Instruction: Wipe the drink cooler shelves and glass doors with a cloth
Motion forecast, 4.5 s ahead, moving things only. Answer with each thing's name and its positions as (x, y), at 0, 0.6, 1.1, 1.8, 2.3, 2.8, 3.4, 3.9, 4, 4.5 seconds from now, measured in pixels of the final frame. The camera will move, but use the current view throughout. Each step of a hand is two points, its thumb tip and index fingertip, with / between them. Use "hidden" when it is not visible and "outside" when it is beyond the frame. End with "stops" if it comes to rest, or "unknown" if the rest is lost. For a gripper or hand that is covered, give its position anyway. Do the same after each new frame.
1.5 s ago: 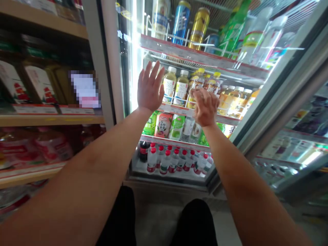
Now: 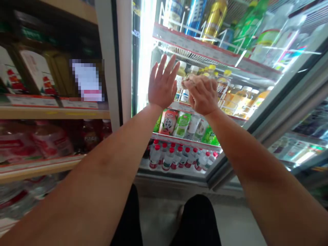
crumpled beige cloth: (195, 81) (197, 82) (206, 78) (194, 88) (201, 83) (206, 81) (217, 68) (224, 71) (234, 67) (234, 70)
right hand: (191, 91)/(186, 80) (190, 92)/(184, 81) (196, 87)/(193, 75) (189, 94)/(185, 85) (193, 91)/(189, 81) (196, 90)/(193, 79) (211, 77)/(206, 67) (218, 80)/(216, 67) (227, 76)/(224, 62) (227, 79)/(226, 64)

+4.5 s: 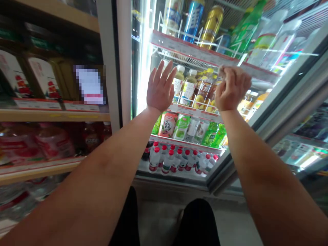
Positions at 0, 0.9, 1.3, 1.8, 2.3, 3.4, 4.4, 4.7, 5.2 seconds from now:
crumpled beige cloth: (231, 73) (234, 73) (232, 75) (226, 77) (220, 48) (199, 68) (195, 76) (198, 74) (193, 79)
right hand: (224, 82)/(223, 68) (227, 83)/(225, 68) (225, 84)/(224, 70) (218, 85)/(217, 71) (212, 59)/(208, 44) (194, 78)/(188, 64) (189, 87)/(183, 73) (191, 86)/(187, 70) (190, 88)/(183, 73)

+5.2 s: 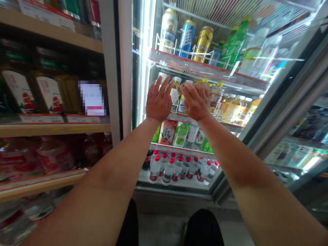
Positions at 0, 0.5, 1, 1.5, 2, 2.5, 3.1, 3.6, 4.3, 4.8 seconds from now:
crumpled beige cloth: (190, 90) (201, 88) (217, 84) (223, 84) (227, 86) (220, 89) (231, 95) (230, 98) (222, 102) (248, 107)
right hand: (187, 98)/(180, 85) (197, 95)/(190, 84) (211, 92)/(208, 78) (215, 92)/(214, 78) (221, 92)/(222, 77) (212, 96)/(210, 83) (227, 102)/(225, 88) (225, 104)/(224, 92) (220, 108)/(215, 98) (243, 115)/(249, 101)

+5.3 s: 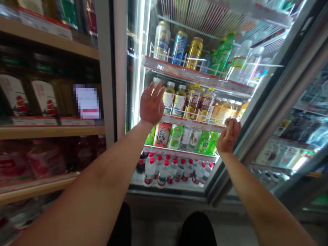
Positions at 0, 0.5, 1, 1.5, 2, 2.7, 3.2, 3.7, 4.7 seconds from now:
crumpled beige cloth: (230, 124) (233, 111) (207, 96) (179, 91) (170, 98) (158, 106) (154, 88) (158, 89) (166, 96)
left hand: (161, 102)/(166, 87) (162, 102)/(167, 87) (161, 102)/(166, 88) (163, 102)/(163, 85) (162, 100)/(163, 84) (163, 109)/(160, 102) (157, 95)/(158, 87) (162, 95)/(164, 87) (166, 102)/(172, 93)
right hand: (226, 131)/(231, 120) (229, 118)/(232, 106) (205, 105)/(203, 91) (178, 99)/(175, 83) (153, 99)/(160, 77) (200, 120)/(199, 109) (200, 120)/(200, 107) unknown

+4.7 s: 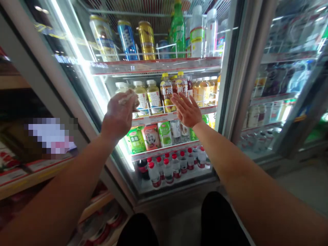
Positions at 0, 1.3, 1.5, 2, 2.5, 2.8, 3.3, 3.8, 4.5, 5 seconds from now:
crumpled beige cloth: (128, 100) (124, 102) (124, 102) (139, 106) (140, 105) (146, 108) (145, 106) (136, 98) (151, 108) (143, 99)
left hand: (131, 107)/(134, 95) (131, 110)/(131, 98) (132, 109)/(132, 97) (139, 111)/(144, 101) (142, 111)/(149, 101) (144, 113)/(153, 103) (145, 112)/(152, 103) (142, 108)/(148, 98) (150, 115)/(159, 106) (147, 109)/(154, 99)

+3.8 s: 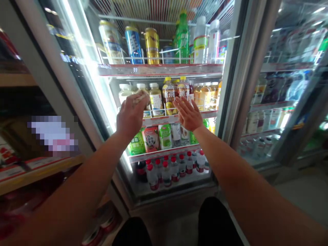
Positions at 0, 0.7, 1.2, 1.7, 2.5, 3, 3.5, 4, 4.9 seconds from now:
crumpled beige cloth: (140, 100) (154, 111) (147, 101) (150, 105) (152, 110) (168, 110) (173, 101) (182, 90) (186, 92)
left hand: (145, 110)/(151, 100) (152, 117)/(161, 109) (150, 111)/(157, 101) (152, 114)/(160, 104) (152, 118)/(161, 109) (163, 111)/(175, 107) (170, 108)/(180, 104) (180, 95)/(185, 83) (141, 105)/(136, 88)

